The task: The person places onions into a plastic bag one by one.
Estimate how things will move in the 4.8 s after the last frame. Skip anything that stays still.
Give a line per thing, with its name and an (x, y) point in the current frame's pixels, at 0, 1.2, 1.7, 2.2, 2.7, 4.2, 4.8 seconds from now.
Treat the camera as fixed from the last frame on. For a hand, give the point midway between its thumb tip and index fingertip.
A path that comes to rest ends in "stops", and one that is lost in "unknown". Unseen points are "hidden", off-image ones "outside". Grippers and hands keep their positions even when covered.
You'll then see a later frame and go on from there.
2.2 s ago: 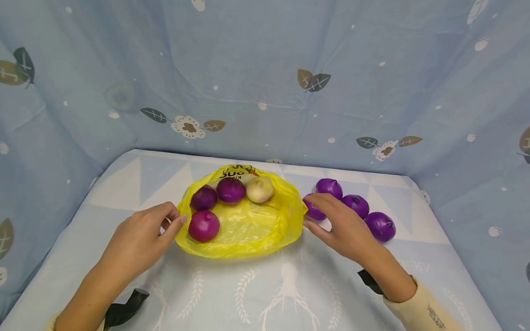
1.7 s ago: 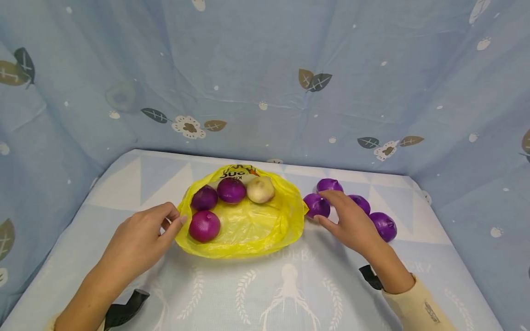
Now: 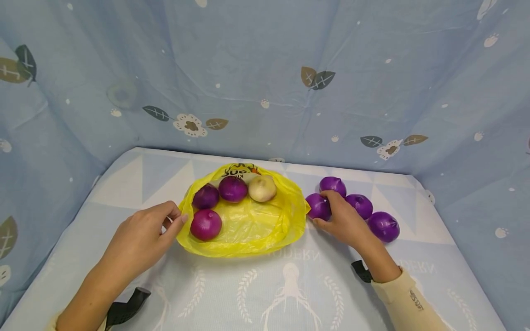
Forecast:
purple onion: (318, 207) (317, 197) (283, 200) (254, 210) (237, 217) stops
right hand: (316, 208) (314, 201) (281, 203) (251, 212) (234, 219) (232, 218) (246, 211)

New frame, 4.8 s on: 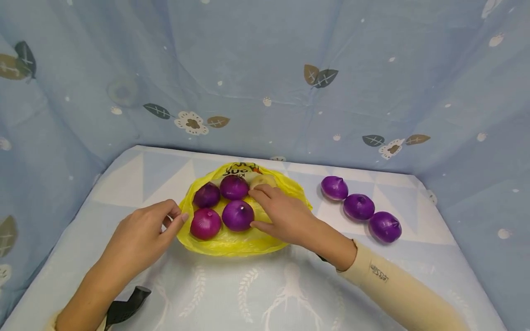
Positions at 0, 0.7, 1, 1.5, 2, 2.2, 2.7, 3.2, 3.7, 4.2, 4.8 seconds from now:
right hand: (248, 210) (297, 207) (317, 206) (357, 205) (377, 215) (379, 218) (380, 222) (381, 225) (383, 226) (379, 221) (368, 221)

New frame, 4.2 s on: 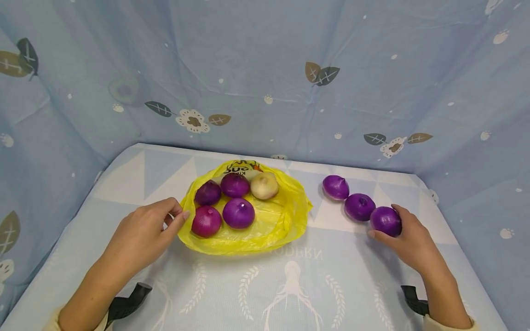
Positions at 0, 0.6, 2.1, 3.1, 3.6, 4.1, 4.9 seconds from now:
purple onion: (385, 222) (376, 221) (295, 205) (268, 205) (267, 209) stops
right hand: (380, 220) (369, 220) (291, 208) (263, 208) (262, 211) stops

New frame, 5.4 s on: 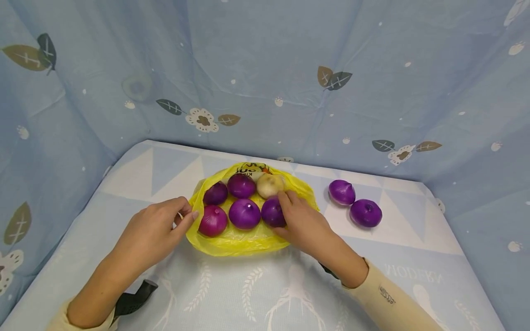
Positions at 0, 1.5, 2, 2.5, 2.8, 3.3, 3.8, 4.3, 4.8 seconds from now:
purple onion: (365, 213) (365, 213) (365, 213) (364, 212) (364, 212) (364, 211) (366, 211) (367, 206) (337, 200)
right hand: (273, 213) (364, 206) (364, 208) (361, 210) (362, 212) (362, 211) (365, 211) (365, 205) (335, 200)

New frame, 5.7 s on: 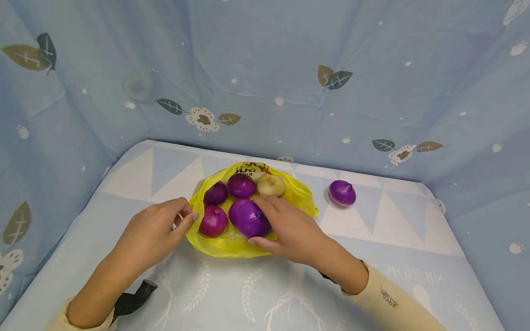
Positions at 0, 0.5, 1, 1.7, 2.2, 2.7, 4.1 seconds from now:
purple onion: (253, 219) (234, 236) (227, 244) stops
right hand: (250, 221) (230, 238) (223, 247) (224, 248) (224, 248) (233, 242) (334, 197)

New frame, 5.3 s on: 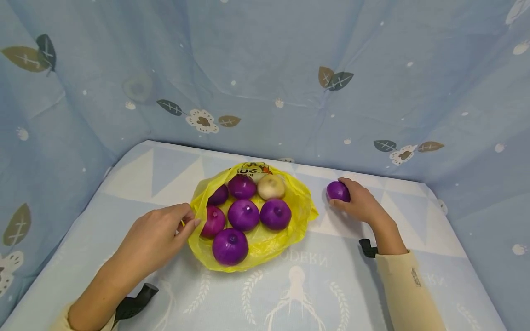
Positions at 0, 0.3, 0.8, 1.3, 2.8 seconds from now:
purple onion: (339, 192) (339, 193) (340, 195) (341, 197) (264, 235)
right hand: (334, 191) (335, 192) (336, 195) (337, 195) (257, 238)

